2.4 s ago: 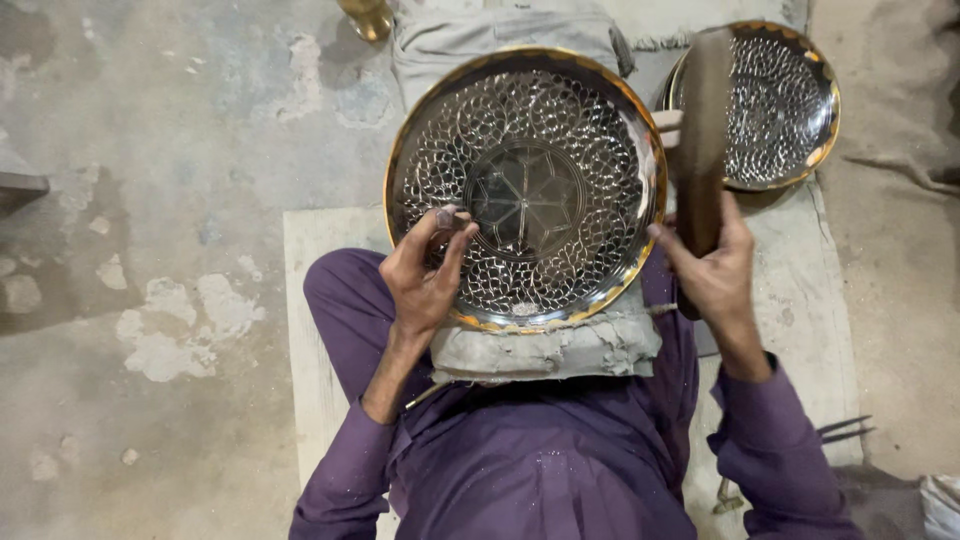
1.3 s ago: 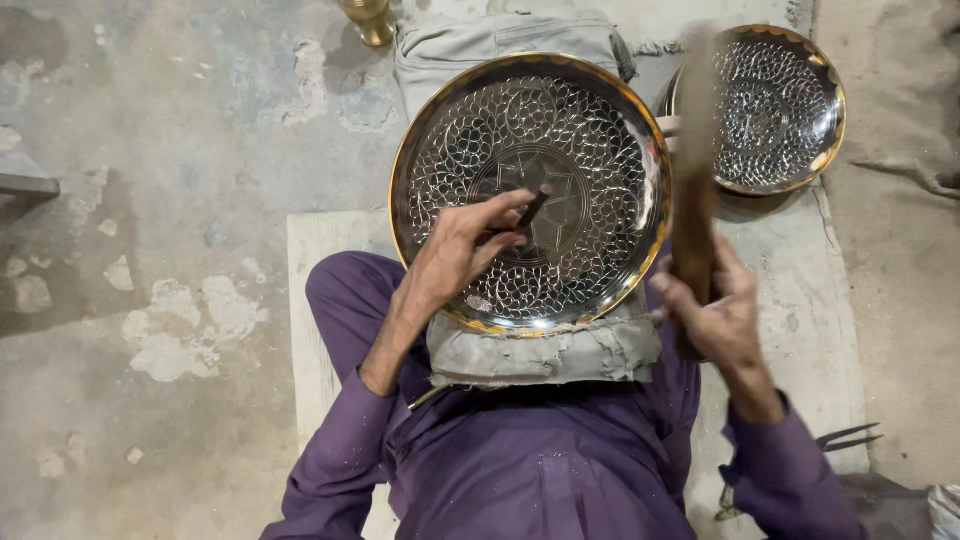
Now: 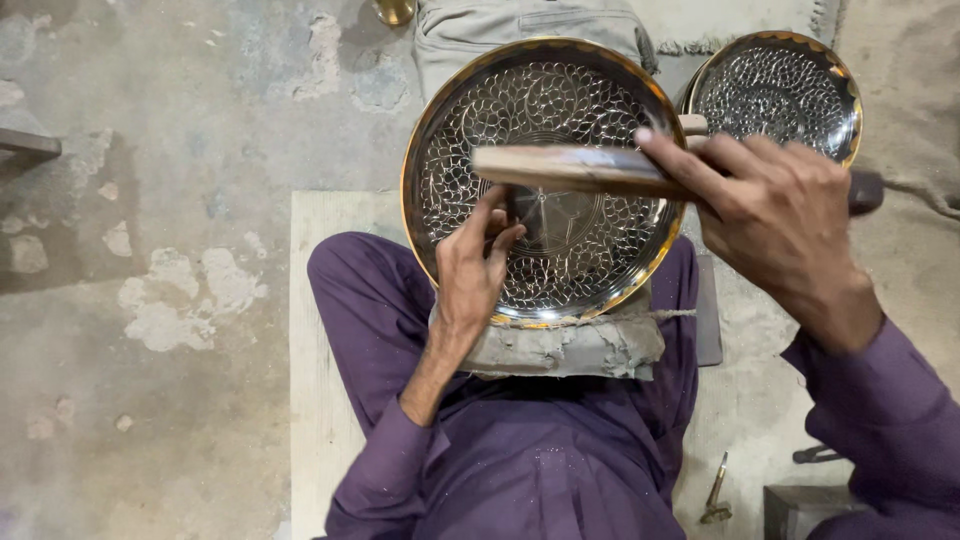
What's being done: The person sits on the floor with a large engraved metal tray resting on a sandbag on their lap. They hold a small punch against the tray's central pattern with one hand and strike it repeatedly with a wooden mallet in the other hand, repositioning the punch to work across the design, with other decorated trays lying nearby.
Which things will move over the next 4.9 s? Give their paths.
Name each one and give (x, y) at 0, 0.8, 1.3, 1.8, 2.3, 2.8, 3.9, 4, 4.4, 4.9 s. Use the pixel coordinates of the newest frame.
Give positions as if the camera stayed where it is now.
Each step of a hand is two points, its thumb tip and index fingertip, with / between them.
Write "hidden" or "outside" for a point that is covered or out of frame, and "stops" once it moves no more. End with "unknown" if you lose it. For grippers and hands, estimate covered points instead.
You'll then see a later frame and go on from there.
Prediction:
long wooden mallet: (675, 175) (656, 171) (660, 171) (668, 180) (686, 182) (661, 190) (651, 147) (681, 146) (672, 190) (750, 220)
small metal punch: (510, 204) (488, 229) (492, 234) (492, 245) (494, 240) hidden (446, 225) (444, 214) (452, 192) (511, 196)
left hand: (511, 229)/(508, 185) (511, 236)/(484, 222) (511, 237)/(488, 219) (515, 242)/(488, 227) (514, 245)/(485, 227) (515, 244)/(487, 228) (472, 231)/(439, 198) (473, 231)/(423, 196) (472, 206)/(441, 176) (526, 228)/(506, 177)
right hand: (694, 174)/(650, 140) (627, 167)/(545, 132) (618, 174)/(539, 153) (629, 181)/(553, 155) (643, 173)/(556, 156) (627, 187)/(548, 169) (685, 211)/(697, 171) (682, 216)/(713, 179) (650, 253)/(673, 219) (633, 293)/(653, 285)

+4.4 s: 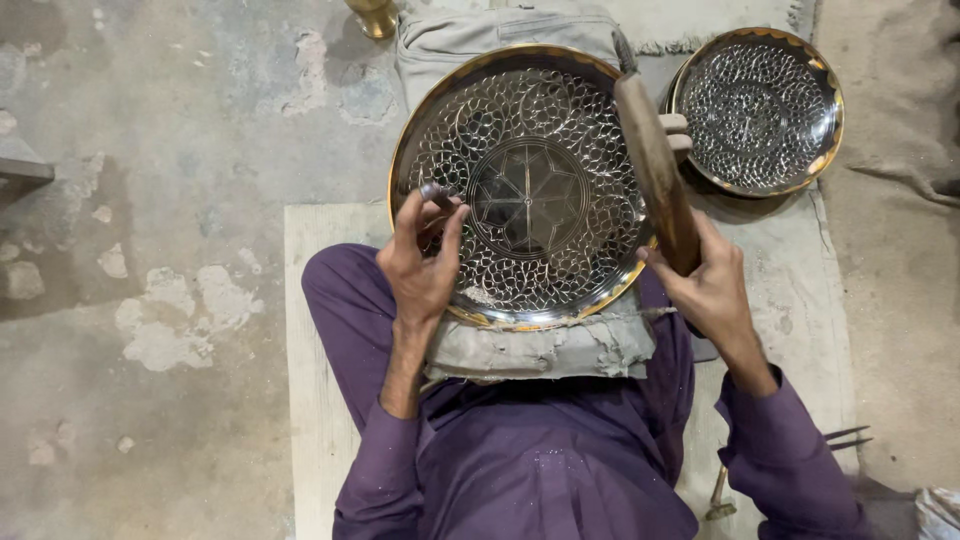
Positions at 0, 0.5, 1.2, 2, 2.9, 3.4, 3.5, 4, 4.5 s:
long wooden mallet: (660, 187) (738, 214) (653, 140) (644, 154) (645, 160) (609, 169) (644, 172) (650, 175) (699, 187)
small metal punch: (441, 199) (501, 201) (526, 205) (526, 206) (501, 216) (491, 227) (493, 233) (503, 226) (496, 206)
left hand: (462, 212)/(430, 183) (517, 231)/(495, 182) (526, 234)/(525, 188) (523, 235)/(520, 190) (516, 233)/(485, 194) (517, 240)/(488, 220) (519, 238)/(489, 226) (519, 242)/(490, 211) (506, 228)/(495, 196)
right hand: (641, 251)/(663, 216) (627, 291)/(646, 283) (677, 206)/(695, 138) (676, 174)/(664, 120) (639, 162)/(577, 132) (622, 163)/(561, 125) (631, 167)/(551, 146) (650, 171)/(581, 142) (718, 191)/(659, 150)

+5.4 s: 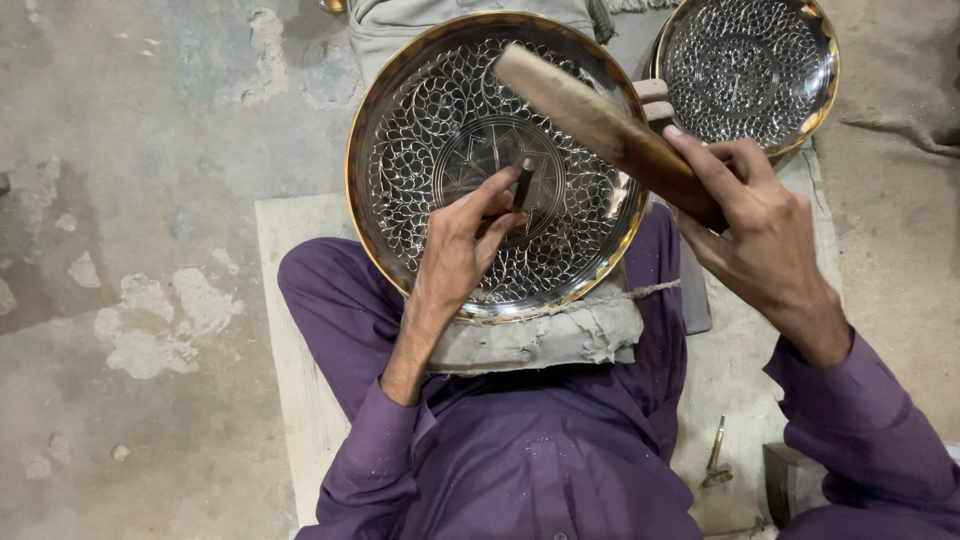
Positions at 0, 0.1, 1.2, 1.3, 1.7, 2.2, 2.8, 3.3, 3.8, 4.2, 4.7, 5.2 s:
long wooden mallet: (622, 141) (617, 147) (696, 129) (657, 184) (706, 186) (702, 200) (657, 191) (681, 160) (598, 108) (608, 146) (621, 151) (595, 126)
small metal punch: (522, 183) (523, 183) (547, 187) (550, 191) (559, 206) (553, 206) (521, 197) (501, 184) (507, 188) (492, 192) (495, 192) (510, 182)
left hand: (514, 217)/(513, 167) (515, 217)/(513, 167) (528, 222)/(540, 169) (531, 224)/(547, 168) (535, 233)/(565, 184) (532, 234)/(554, 181) (510, 218)/(521, 179) (508, 214)/(496, 165) (506, 218)/(495, 171) (504, 217)/(480, 173) (504, 215)/(487, 174) (507, 214)/(500, 171)
right hand: (671, 210)/(674, 135) (675, 210)/(668, 137) (688, 208)/(699, 143) (693, 205)/(676, 157) (683, 234)/(701, 177) (681, 233)/(690, 181) (713, 222)/(695, 175) (622, 281)/(633, 258) (661, 172)/(658, 89) (649, 142)/(602, 104) (656, 144)/(609, 107) (674, 171)/(648, 98)

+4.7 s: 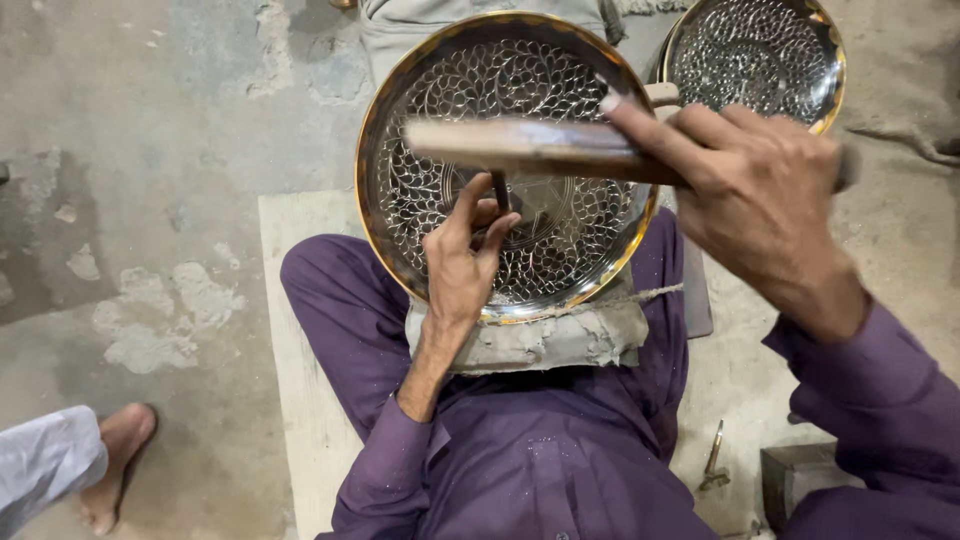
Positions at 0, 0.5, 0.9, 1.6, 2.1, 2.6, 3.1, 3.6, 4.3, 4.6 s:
long wooden mallet: (630, 154) (605, 129) (639, 99) (655, 186) (624, 144) (590, 161) (600, 172) (637, 246) (665, 281) (634, 275)
small metal punch: (501, 192) (516, 182) (537, 188) (517, 186) (514, 187) (508, 193) (534, 197) (555, 231) (553, 250) (556, 257)
left hand: (510, 215)/(494, 174) (512, 215)/(506, 172) (520, 218)/(531, 173) (513, 208)/(520, 165) (511, 222)/(505, 170) (508, 215)/(500, 167) (519, 225)/(531, 173) (530, 237)/(568, 221) (510, 233)/(579, 235) (518, 233)/(580, 242)
right hand: (665, 148)/(619, 110) (682, 175)/(660, 102) (671, 184)/(679, 112) (704, 230)/(689, 167) (685, 217)/(674, 138) (652, 190)/(616, 140) (664, 219)/(655, 165) (661, 261)/(668, 243) (658, 258)/(670, 243) (658, 248)/(668, 239)

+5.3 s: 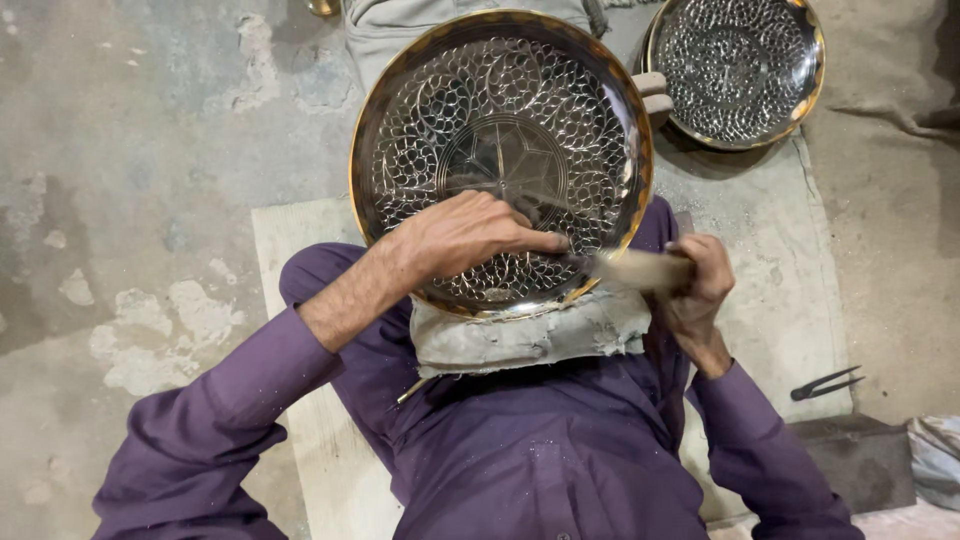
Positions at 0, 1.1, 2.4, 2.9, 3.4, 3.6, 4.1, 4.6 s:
long wooden mallet: (648, 272) (686, 98) (656, 125) (644, 163) (635, 140) (581, 107) (550, 139) (576, 149)
small metal punch: (564, 258) (439, 216) (504, 175) (511, 182) (486, 182) (472, 181) (447, 213) (455, 221)
left hand: (506, 238)/(571, 239) (455, 219)/(436, 194) (495, 209)/(500, 155) (501, 212)/(507, 155) (486, 202)/(480, 158) (485, 212)/(457, 171) (475, 218)/(443, 209) (479, 221)/(453, 215)
right hand: (643, 249)/(669, 228) (639, 174)/(656, 157) (650, 236)/(673, 170) (678, 193)/(657, 145) (653, 140)/(612, 110) (648, 143)/(605, 79) (609, 126)/(525, 86) (581, 144)/(504, 117)

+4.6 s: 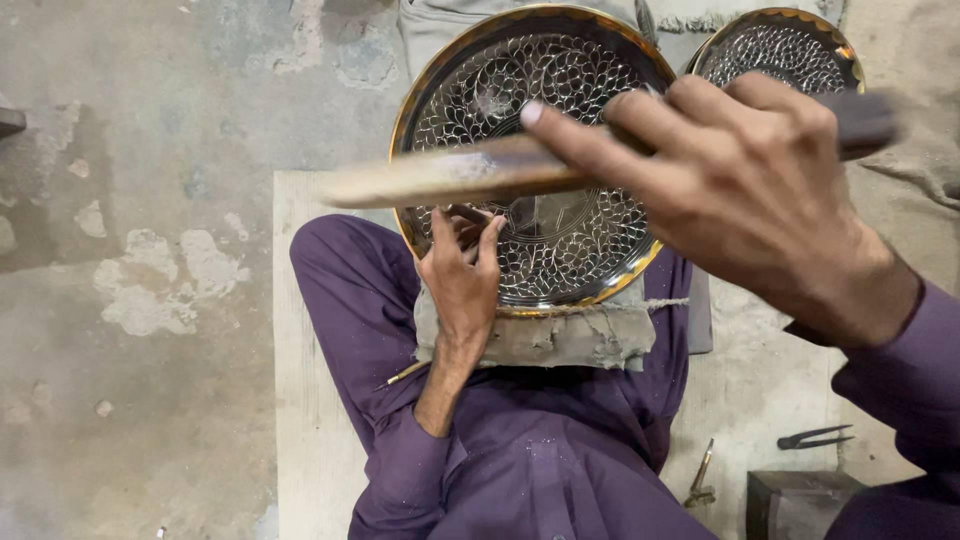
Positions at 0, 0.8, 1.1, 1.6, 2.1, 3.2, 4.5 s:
long wooden mallet: (607, 158) (586, 179) (670, 172) (677, 174) (677, 179) (684, 81) (691, 116)
small metal punch: (473, 214) (474, 228) (477, 224) (485, 217) (494, 207) (440, 191) (446, 173)
left hand: (496, 218)/(472, 208) (500, 223)/(471, 206) (501, 225)/(472, 212) (506, 222)/(482, 204) (499, 221)/(498, 203) (462, 224)/(425, 164) (462, 206)/(438, 152)
right hand: (613, 154)/(542, 115) (611, 172)/(542, 128) (620, 166)/(545, 139) (648, 169)/(567, 137) (679, 178)/(645, 144) (666, 166)/(702, 127) (641, 222)/(680, 182)

